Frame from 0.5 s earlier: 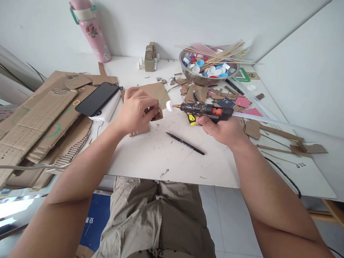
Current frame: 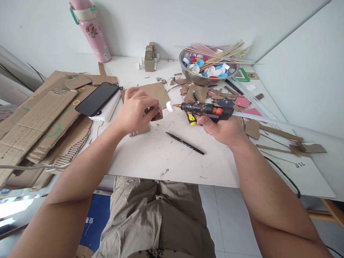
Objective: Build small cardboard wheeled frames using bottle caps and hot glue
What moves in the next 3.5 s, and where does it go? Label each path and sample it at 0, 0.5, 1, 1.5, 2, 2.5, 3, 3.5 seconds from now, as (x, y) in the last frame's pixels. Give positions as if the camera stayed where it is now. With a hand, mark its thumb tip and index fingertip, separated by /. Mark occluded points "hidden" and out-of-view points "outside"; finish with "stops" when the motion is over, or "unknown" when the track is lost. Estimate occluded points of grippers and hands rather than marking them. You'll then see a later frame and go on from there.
right hand: (198, 117)/(197, 122) (196, 116)/(195, 122) (195, 115)/(197, 123) (197, 118)/(197, 122) (196, 116)/(201, 124) (195, 115)/(199, 123) (198, 117)/(204, 124) (198, 118)/(199, 122)

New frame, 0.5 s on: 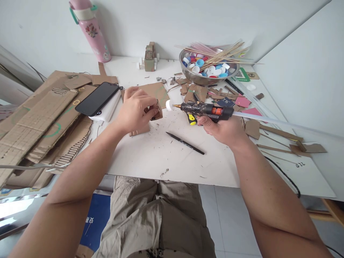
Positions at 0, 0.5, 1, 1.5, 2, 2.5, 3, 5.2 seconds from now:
small cardboard frame with axle: (156, 113) (157, 113) (156, 113) (157, 113) (157, 113) (157, 113) (157, 113) (164, 114)
white bottle cap: (169, 105) (169, 106) (169, 105) (169, 105) (170, 106) (170, 105) (170, 105) (175, 113)
black hot glue gun: (206, 110) (206, 110) (206, 111) (208, 110) (208, 110) (208, 111) (208, 110) (230, 116)
left hand: (150, 108)/(150, 114) (151, 109)/(151, 115) (150, 109)/(150, 115) (151, 107)/(150, 115) (152, 109)/(152, 115) (151, 108)/(150, 114) (150, 109)/(152, 114) (159, 113)/(163, 119)
right hand: (196, 116)/(195, 122) (195, 114)/(197, 122) (197, 117)/(197, 121) (196, 116)/(201, 124) (195, 114)/(199, 123) (198, 117)/(204, 123) (198, 118)/(199, 121) (233, 116)/(234, 108)

